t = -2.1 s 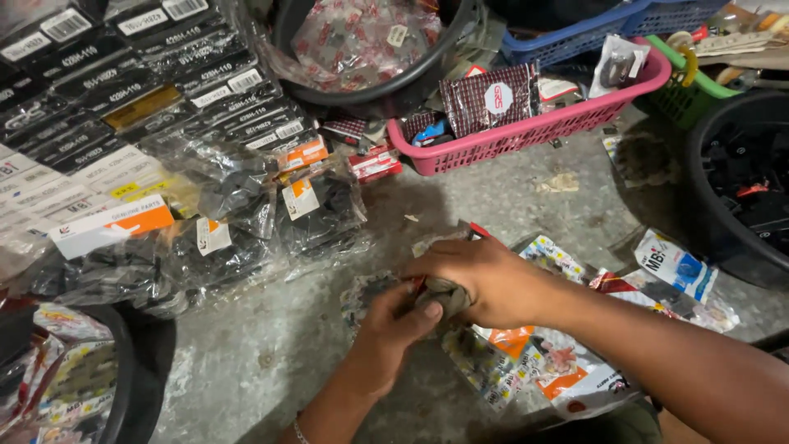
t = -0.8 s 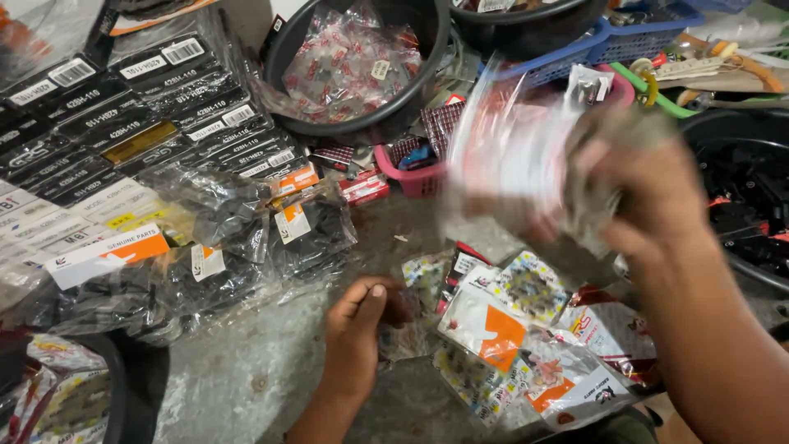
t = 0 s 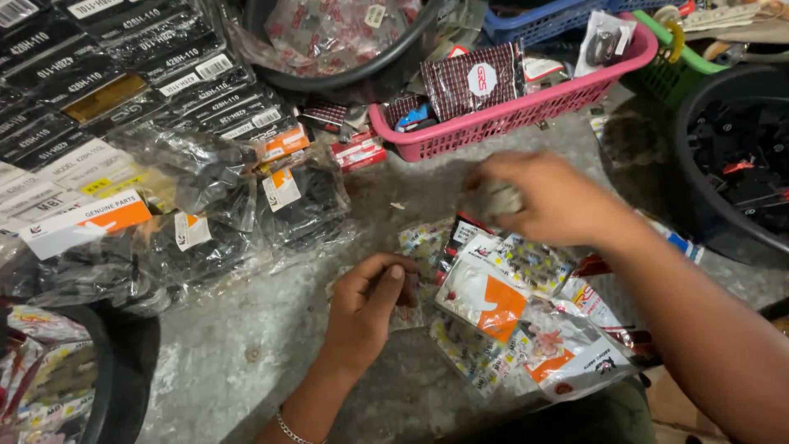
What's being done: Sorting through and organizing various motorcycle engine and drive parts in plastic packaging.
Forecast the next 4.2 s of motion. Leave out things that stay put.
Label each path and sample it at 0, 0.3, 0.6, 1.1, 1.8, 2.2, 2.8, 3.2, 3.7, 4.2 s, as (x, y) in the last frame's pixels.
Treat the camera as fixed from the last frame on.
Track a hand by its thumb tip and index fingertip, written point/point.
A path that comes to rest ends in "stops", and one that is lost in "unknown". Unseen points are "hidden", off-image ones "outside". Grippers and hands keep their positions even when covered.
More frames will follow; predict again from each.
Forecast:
grey wiping rag: (499, 201) (481, 223) (480, 238) (506, 207) (507, 185) (484, 219) (466, 225) (445, 246) (441, 264) (450, 252)
white and orange sprocket packet: (483, 297) (483, 297) (483, 297) (471, 281) (431, 270) (416, 279) (430, 301) (407, 287) (428, 299) (410, 284)
left hand: (398, 273)/(417, 271) (403, 276)/(420, 272) (404, 276)/(422, 273) (433, 306)/(433, 259) (421, 284)/(426, 262) (406, 286)/(407, 263) (425, 304)/(416, 243) (393, 267)/(398, 245) (430, 297)/(421, 248) (404, 278)/(405, 257)
right hand: (506, 221)/(474, 185) (497, 244)/(466, 220) (495, 262)/(461, 236) (502, 241)/(476, 214) (488, 201)/(477, 162) (488, 187)/(457, 189) (454, 222)/(443, 198) (460, 231)/(431, 198) (436, 277)/(412, 240) (457, 280)/(428, 253)

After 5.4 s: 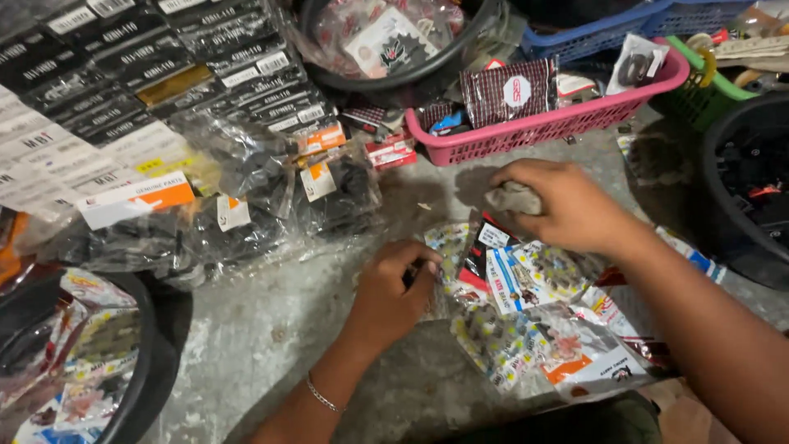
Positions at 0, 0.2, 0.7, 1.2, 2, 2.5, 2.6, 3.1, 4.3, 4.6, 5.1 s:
grey wiping rag: (514, 200) (497, 220) (557, 170) (558, 217) (524, 222) (527, 197) (533, 189) (482, 260) (524, 213) (505, 237) (505, 223)
black and red sprocket packet: (485, 250) (477, 256) (500, 202) (491, 230) (446, 244) (454, 245) (450, 242) (460, 266) (469, 271) (471, 272) (452, 253)
left hand: (429, 269)/(437, 263) (426, 262)/(439, 257) (427, 272)/(437, 260) (459, 292)/(475, 282) (432, 269)/(430, 235) (436, 272)/(434, 234) (434, 270)/(432, 236) (449, 291)/(447, 250) (448, 292)/(455, 256) (453, 295)/(458, 258) (427, 273)/(431, 242)
right hand: (514, 219)/(495, 187) (501, 238)/(477, 212) (534, 203)/(526, 169) (537, 235)/(537, 205) (511, 245)/(492, 202) (536, 197)/(518, 143) (552, 190)/(534, 130) (476, 287)/(444, 230) (545, 197)/(498, 163) (515, 242)/(479, 187) (497, 248)/(484, 183)

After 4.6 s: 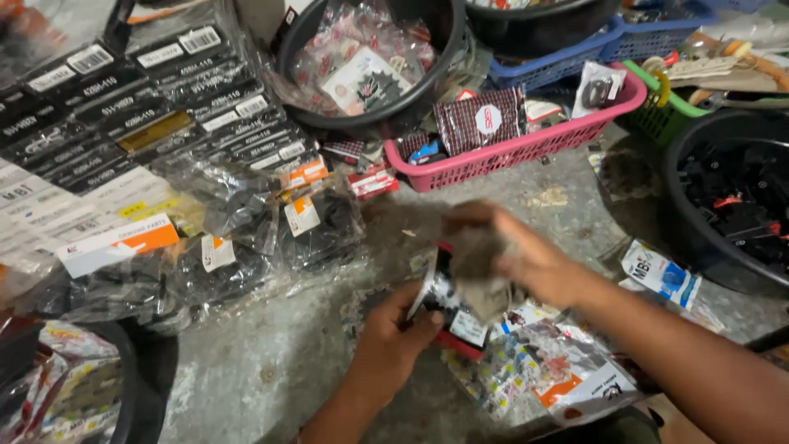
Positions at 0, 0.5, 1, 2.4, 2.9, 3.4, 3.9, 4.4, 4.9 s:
grey wiping rag: (481, 265) (481, 250) (492, 258) (524, 243) (522, 227) (530, 215) (450, 284) (469, 246) (487, 245)
black and red sprocket packet: (451, 302) (431, 285) (431, 285) (388, 64) (365, 61) stops
yellow-dotted MBI sprocket packet: (442, 285) (442, 285) (442, 285) (442, 285) (442, 285) (442, 285) (432, 283) (447, 254) (444, 296)
left hand: (437, 325)/(440, 286) (410, 304)/(412, 272) (409, 304)/(412, 274) (402, 302)/(412, 282) (405, 306)/(420, 298) (411, 304)/(424, 297) (420, 332)/(419, 288) (421, 324)/(422, 279) (429, 315)/(438, 280)
right hand: (490, 270)/(453, 218) (475, 276)/(457, 214) (485, 283)/(466, 249) (511, 230)/(495, 190) (501, 217)/(495, 197) (499, 205)/(500, 184) (455, 319)/(425, 258) (475, 270)/(450, 237) (469, 270)/(458, 243)

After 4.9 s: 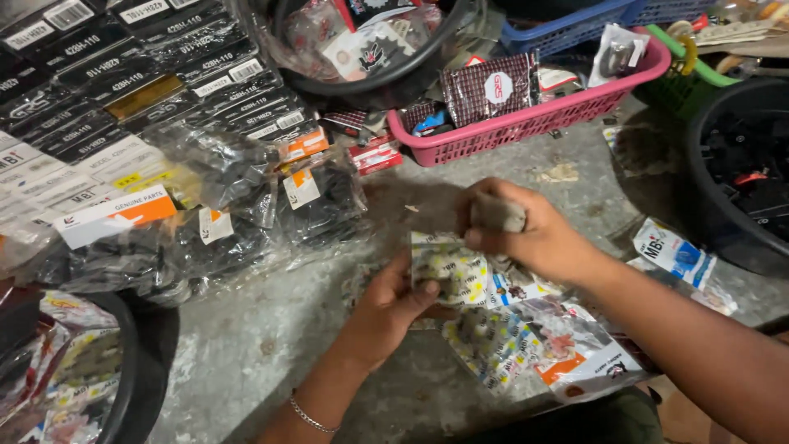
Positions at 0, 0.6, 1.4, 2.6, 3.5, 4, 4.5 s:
grey wiping rag: (497, 218) (446, 294) (493, 225) (476, 242) (500, 270) (544, 309) (550, 245)
yellow-dotted MBI sprocket packet: (451, 269) (424, 276) (455, 261) (455, 276) (433, 265) (461, 311) (441, 33)
left hand: (435, 289)/(445, 254) (430, 300)/(437, 248) (433, 283)/(441, 246) (457, 331)/(455, 269) (405, 258)/(416, 250) (355, 237)/(388, 238) (389, 250)/(401, 247)
right hand: (477, 244)/(467, 216) (444, 322)/(413, 233) (487, 226)/(464, 182) (482, 247)/(454, 224) (471, 271)/(453, 245) (499, 313)/(489, 307) (531, 211)/(495, 134)

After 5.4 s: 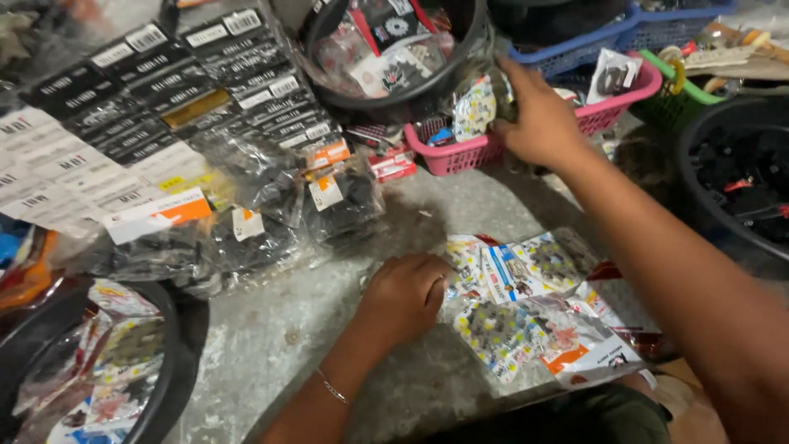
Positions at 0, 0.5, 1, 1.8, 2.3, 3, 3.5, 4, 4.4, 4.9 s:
grey wiping rag: (518, 154) (518, 133) (566, 178) (523, 172) hidden hidden hidden hidden (542, 170) (517, 199)
yellow-dotted MBI sprocket packet: (478, 106) (477, 110) (481, 73) hidden hidden hidden (478, 82) (425, 257) (456, 345) (410, 87)
dark checkered GRS packet: (494, 111) (494, 111) (494, 111) (494, 111) (494, 111) (494, 111) (497, 166) (488, 197) stops
left hand: (440, 285)/(444, 278) (440, 284)/(446, 278) (437, 284)/(445, 279) (439, 287)/(444, 277) (441, 299)/(448, 285) (444, 298)/(451, 282) (446, 295)/(447, 275) (428, 275)/(432, 253) (453, 348)/(447, 352) (417, 275)/(416, 221)
right hand: (501, 130)/(503, 65) (503, 128)/(499, 112) (553, 142)/(522, 109) (517, 171)/(506, 153) (468, 65)/(476, 56) (478, 50)/(482, 47) (511, 117)/(495, 77) (483, 261)/(448, 232) (540, 174)/(521, 159) (510, 202)/(503, 193)

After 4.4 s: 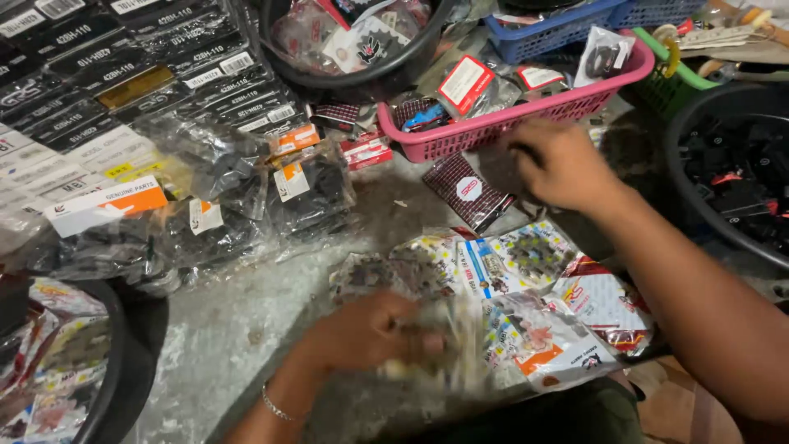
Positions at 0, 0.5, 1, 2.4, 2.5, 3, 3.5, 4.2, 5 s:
grey wiping rag: (528, 158) (500, 187) (540, 216) hidden hidden (509, 192) stops
yellow-dotted MBI sprocket packet: (434, 345) (384, 66) (389, 196) (378, 185) (384, 182) (440, 287) hidden hidden hidden
dark checkered GRS packet: (467, 190) (470, 191) (475, 194) (480, 101) (482, 97) stops
clear pinkish sprocket packet: (413, 274) (413, 274) (413, 274) (413, 274) (413, 274) (413, 274) (413, 274) (395, 287) (398, 223)
left hand: (431, 350)/(425, 351) (393, 276)/(393, 215) (399, 268)/(403, 245) (408, 199)/(403, 169) (408, 200)/(415, 177) (444, 243)/(492, 246) (359, 151)/(381, 124) (381, 307)/(379, 252) (388, 232)/(382, 200)
right hand: (525, 162)/(506, 145) (494, 191)/(487, 181) (507, 212)/(490, 183) (494, 155)/(469, 124) (493, 157)/(471, 126) (503, 172)/(484, 112) (503, 171)/(488, 110) (505, 181)/(482, 115) (494, 214)/(477, 176)

